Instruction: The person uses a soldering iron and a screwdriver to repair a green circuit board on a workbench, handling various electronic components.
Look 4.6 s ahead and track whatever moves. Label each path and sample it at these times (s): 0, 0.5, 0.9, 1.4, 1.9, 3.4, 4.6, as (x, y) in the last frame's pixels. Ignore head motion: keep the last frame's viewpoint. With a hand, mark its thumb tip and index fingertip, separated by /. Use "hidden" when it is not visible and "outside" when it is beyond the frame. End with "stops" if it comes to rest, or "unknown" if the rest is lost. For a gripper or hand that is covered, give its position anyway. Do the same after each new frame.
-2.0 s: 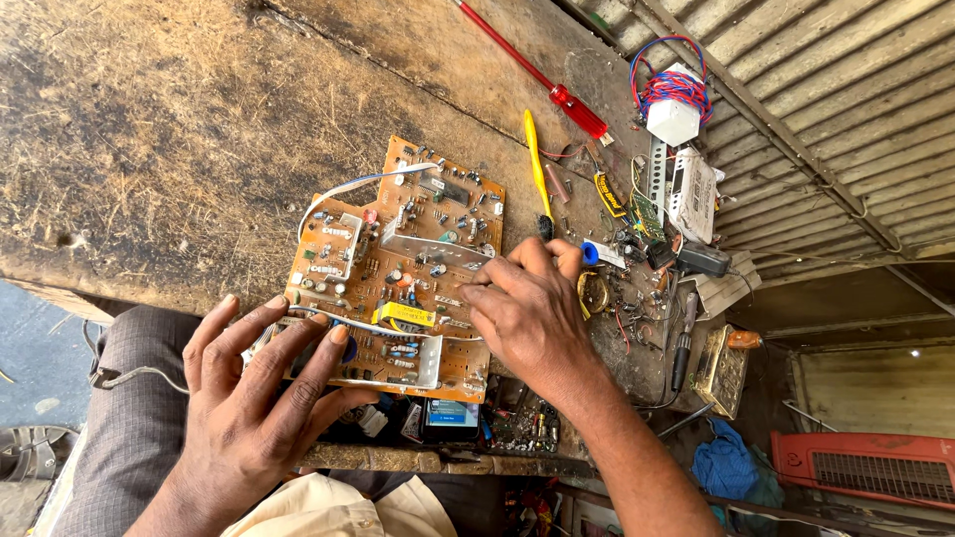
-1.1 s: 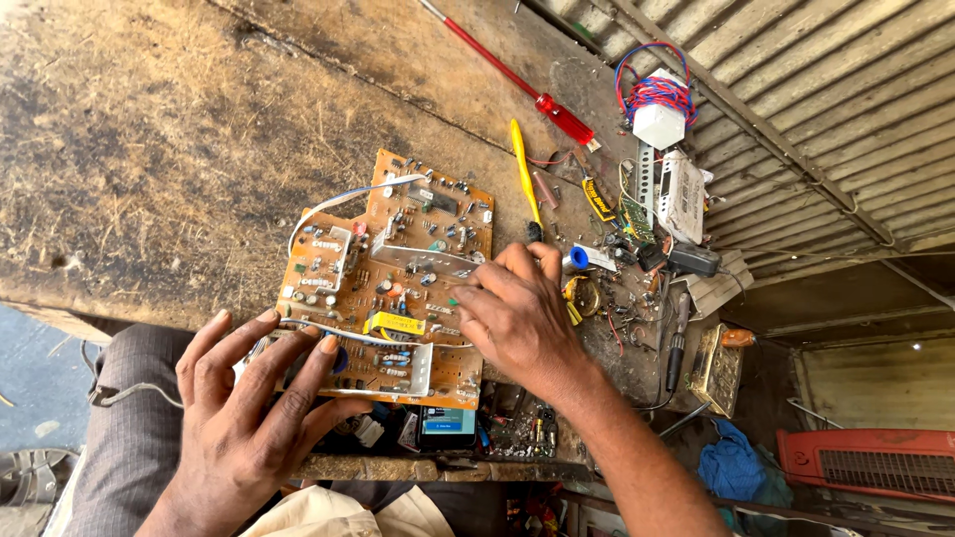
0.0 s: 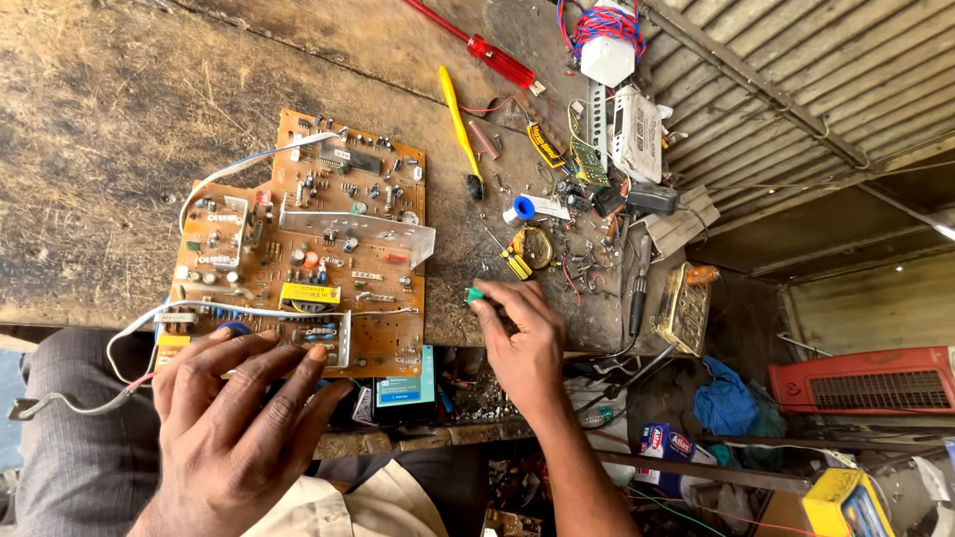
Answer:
small green capacitor: (475, 295) (475, 300) (474, 301) (475, 293) (483, 283) (473, 285) (394, 261)
left hand: (336, 389)/(314, 352) (337, 381)/(316, 350) (336, 382)/(316, 351) (336, 385)/(314, 351) (335, 388)/(320, 352) (334, 385)/(315, 350) (307, 385)/(286, 340)
right hand: (479, 304)/(483, 285) (479, 307)/(481, 286) (478, 307)/(480, 286) (477, 303)/(482, 279) (484, 300)/(483, 280) (473, 295)/(476, 276) (408, 265)/(397, 250)

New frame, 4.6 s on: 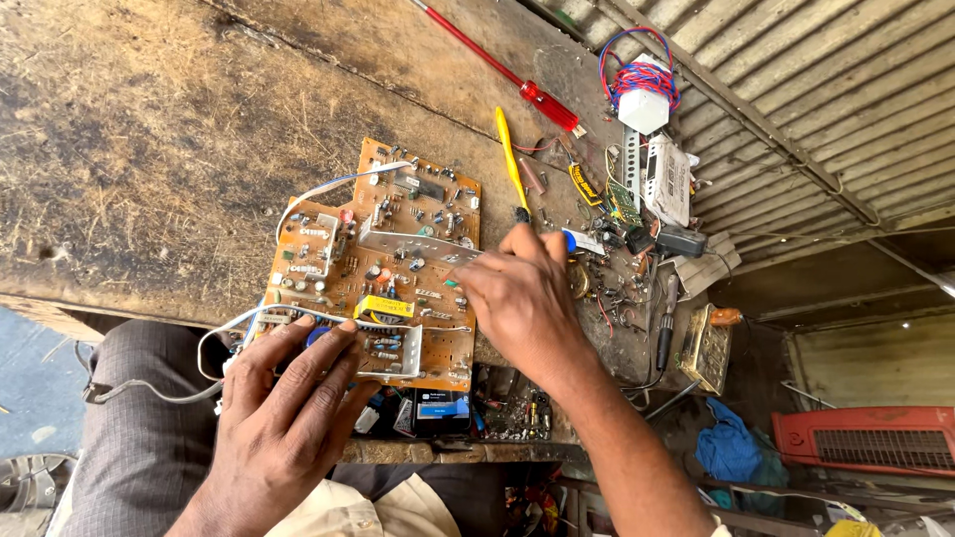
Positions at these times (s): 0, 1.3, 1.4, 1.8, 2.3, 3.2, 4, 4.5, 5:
small green capacitor: (451, 283) (445, 286) (444, 286) hidden hidden hidden hidden (479, 297) (515, 326)
left hand: (366, 393)/(357, 348) (367, 395)/(356, 353) (368, 394)/(356, 353) (369, 395)/(355, 353) (359, 401)/(350, 370) (355, 403)/(357, 371) (357, 400)/(347, 371) (348, 402)/(342, 377) (347, 396)/(328, 373)
right hand: (463, 288)/(455, 273) (460, 292)/(452, 282) (458, 292)/(450, 283) (454, 296)/(451, 287) (456, 299)/(456, 290) (453, 306)/(448, 284) (456, 306)/(448, 286) (481, 311)/(482, 286) (521, 333)/(523, 309)

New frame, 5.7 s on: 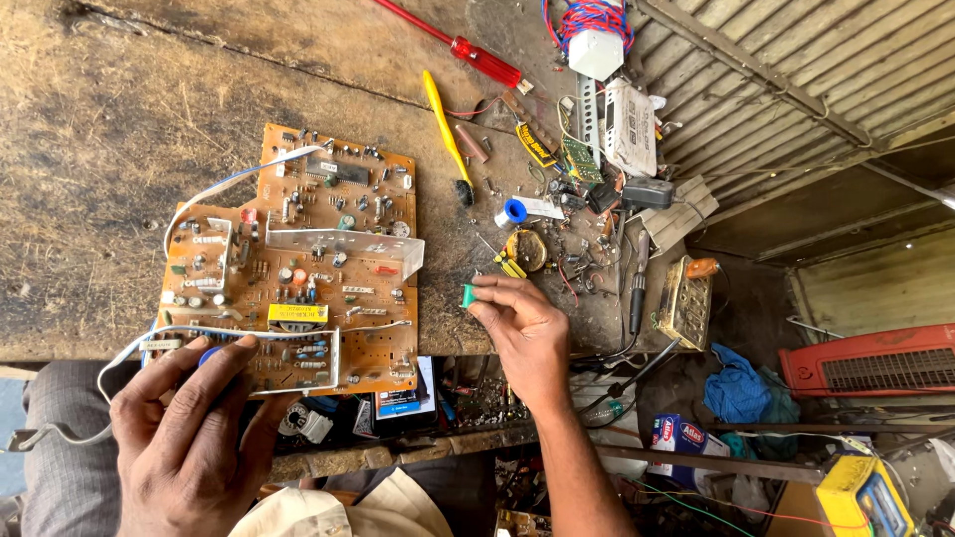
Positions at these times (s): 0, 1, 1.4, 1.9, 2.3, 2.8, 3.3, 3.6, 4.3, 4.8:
orange and green circuit board: (297, 268) (296, 266) (296, 265) (289, 269) (279, 271) (278, 271) (279, 269) stops
small green capacitor: (469, 295) (472, 296) (471, 296) (462, 281) (384, 269) (379, 272) (375, 272) (372, 274) hidden hidden
right hand: (475, 308)/(475, 288) (476, 303)/(474, 280) (476, 302)/(474, 280) (461, 290)/(458, 265) (390, 278)/(384, 259) (390, 278)/(380, 264) (390, 279)/(376, 267) (387, 282)/(368, 270) (380, 289)/(367, 273) (380, 286)/(373, 275)

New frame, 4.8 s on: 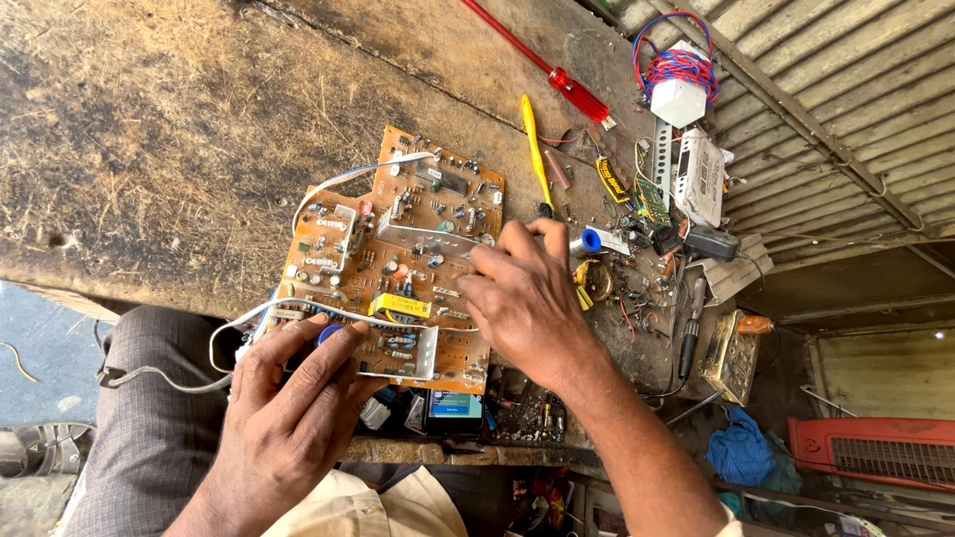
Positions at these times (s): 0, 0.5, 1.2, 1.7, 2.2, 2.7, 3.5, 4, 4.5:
orange and green circuit board: (395, 265) (395, 265) (397, 267) (399, 268) (399, 278) (409, 302) (421, 347) (407, 269) (423, 257)
small green capacitor: hidden hidden (459, 286) (458, 292) (464, 298) (469, 304) (469, 304) hidden hidden
left hand: (372, 387)/(360, 358) (368, 388)/(359, 362) (363, 389)/(352, 366) (363, 392)/(351, 370) (365, 396)/(352, 364) (423, 447)/(456, 395) (350, 460)/(321, 342) (283, 243)/(284, 151) (288, 278)/(378, 122)
right hand: (468, 297)/(465, 286) (483, 287)/(463, 284) (486, 283)/(470, 286) (485, 286)/(471, 290) (488, 287)/(464, 291) (544, 296)/(532, 243) (574, 270)/(571, 254) (587, 234)/(600, 189) (586, 216)/(595, 171)

